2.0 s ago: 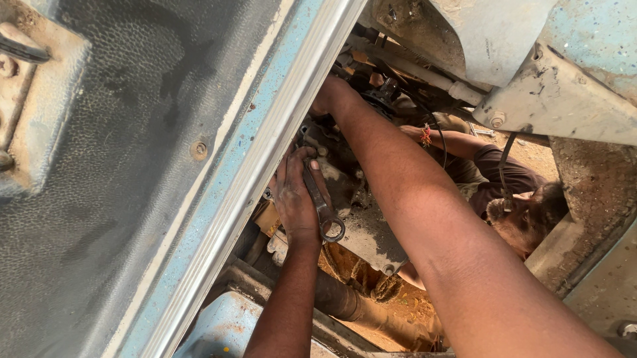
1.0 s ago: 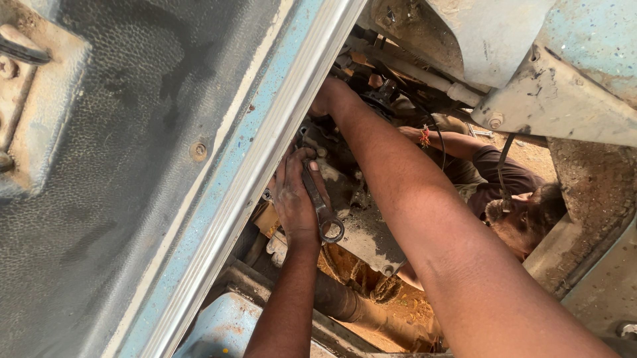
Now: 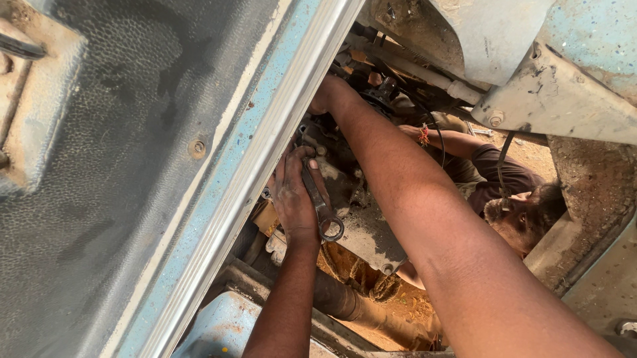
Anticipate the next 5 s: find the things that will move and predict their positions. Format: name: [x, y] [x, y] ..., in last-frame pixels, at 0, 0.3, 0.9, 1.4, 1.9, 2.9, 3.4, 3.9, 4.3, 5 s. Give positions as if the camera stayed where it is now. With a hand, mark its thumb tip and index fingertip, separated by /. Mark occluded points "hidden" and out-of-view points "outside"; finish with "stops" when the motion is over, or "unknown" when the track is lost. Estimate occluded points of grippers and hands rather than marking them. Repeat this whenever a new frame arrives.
dark metal ring spanner: [314, 188] [315, 189] [312, 186] [313, 187] [313, 188] [312, 187] [321, 184] [313, 183] [326, 175] [395, 347]
small dark metal bolt: hidden hidden hidden hidden hidden hidden hidden [541, 165] outside hidden
left hand: [311, 159]/[308, 151] [310, 162]/[305, 149] [307, 168]/[300, 146] [310, 165]/[304, 149] [313, 167]/[305, 149] [312, 164]/[302, 149] [311, 165]/[303, 146] [308, 160]/[315, 150] [316, 149]/[317, 131] [436, 281]/[454, 276]
right hand: [300, 99]/[292, 94] [303, 101]/[297, 97] [294, 98]/[281, 88] [304, 102]/[294, 95] [302, 99]/[296, 95] [312, 104]/[291, 96] [302, 86]/[305, 68] [548, 185]/[534, 165] outside outside

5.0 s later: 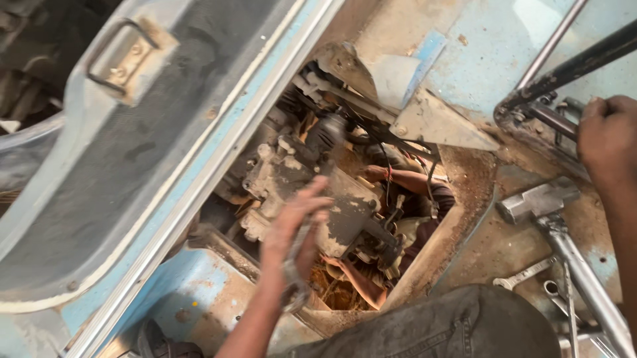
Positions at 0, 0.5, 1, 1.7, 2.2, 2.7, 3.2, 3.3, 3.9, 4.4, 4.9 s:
dark metal ring spanner: [298, 249] [348, 204] [357, 189] hidden hidden hidden hidden hidden hidden hidden hidden
long screwdriver with dark handle: [572, 323] [572, 323] [572, 323] [572, 323] [467, 300] [391, 283] [355, 273] [368, 274] [334, 291] [333, 298] [329, 301]
left hand: [328, 214]/[335, 206] [347, 183]/[355, 177] [356, 198]/[363, 181] [344, 268]/[344, 258] [268, 309]/[268, 289] [273, 323]/[271, 301] [270, 313]/[265, 298] [273, 311]/[268, 295] [332, 303]/[327, 267] [334, 298]/[336, 274] [326, 294]/[331, 272]
right hand: [596, 113]/[594, 123] [596, 112]/[592, 122] [597, 122]/[591, 125] [623, 255]/outside outside/[567, 354] [446, 303]/[429, 280] [396, 300]/[378, 269] [389, 297]/[388, 269] [349, 307]/[351, 283] [350, 327]/[349, 302] [344, 333]/[341, 303]

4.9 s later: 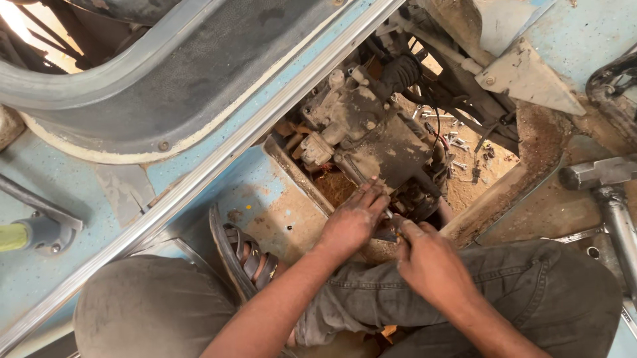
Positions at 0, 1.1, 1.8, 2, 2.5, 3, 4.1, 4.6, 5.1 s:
long screwdriver with dark handle: [389, 215] [375, 206] [391, 209] [390, 204] [396, 199] [392, 149] [390, 131] [366, 187] [371, 176]
left hand: [376, 215]/[384, 196] [359, 207]/[375, 184] [381, 205]/[394, 187] [386, 205]/[391, 186] [386, 196]/[388, 181] [377, 163]/[376, 153] [318, 170]/[318, 160] [308, 147]/[314, 144] [325, 164]/[330, 164]
right hand: [403, 243]/[400, 218] [384, 238]/[379, 209] [404, 248]/[400, 215] [409, 245]/[402, 216] [409, 234]/[406, 212] [397, 160]/[391, 149] [417, 108]/[409, 128] [360, 199]/[358, 194] [367, 184]/[371, 183]

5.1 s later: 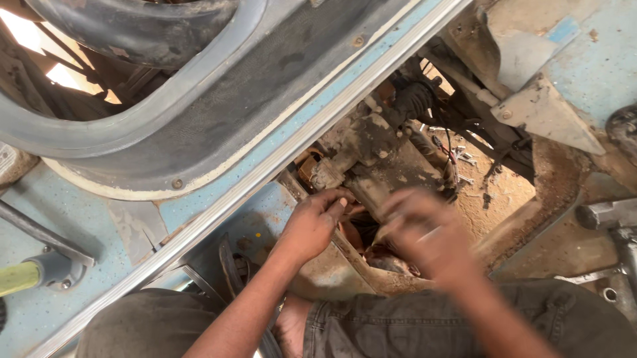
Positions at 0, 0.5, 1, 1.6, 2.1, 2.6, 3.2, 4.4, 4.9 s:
long screwdriver with dark handle: [388, 214] [409, 201] [405, 177] [386, 231] [356, 220] [351, 215] [355, 222] [375, 224] [422, 178]
left hand: [342, 201]/[346, 198] [335, 192]/[339, 187] [326, 182]/[337, 176] [326, 184]/[338, 177] [351, 203]/[354, 188] [354, 216]/[353, 192] [357, 220]/[355, 196] [372, 218]/[368, 185] [364, 222]/[359, 186]
right hand: [387, 231]/[391, 228] [448, 202]/[435, 208] [454, 162]/[435, 171] [411, 256]/[405, 247] [342, 282]/[348, 269] [342, 294]/[347, 283] [347, 308]/[337, 284] [392, 243]/[380, 237] [477, 197]/[458, 193]

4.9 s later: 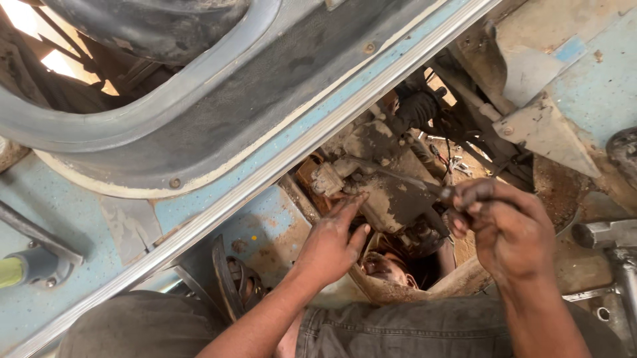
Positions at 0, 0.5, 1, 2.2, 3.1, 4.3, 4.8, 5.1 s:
long screwdriver with dark handle: [430, 188] [432, 197] [411, 206] [443, 200] [466, 182] [475, 179] [482, 178] [487, 182]
left hand: [366, 228]/[364, 191] [361, 220]/[353, 190] [386, 247]/[391, 193] [382, 241]/[394, 199] [375, 257]/[376, 244] stops
right hand: [485, 212]/[466, 206] [485, 218]/[466, 213] [443, 230]/[427, 225] [486, 250]/[472, 243] [519, 212]/[502, 207] [537, 209]/[524, 209] [542, 209]/[529, 205] [547, 215]/[530, 211]

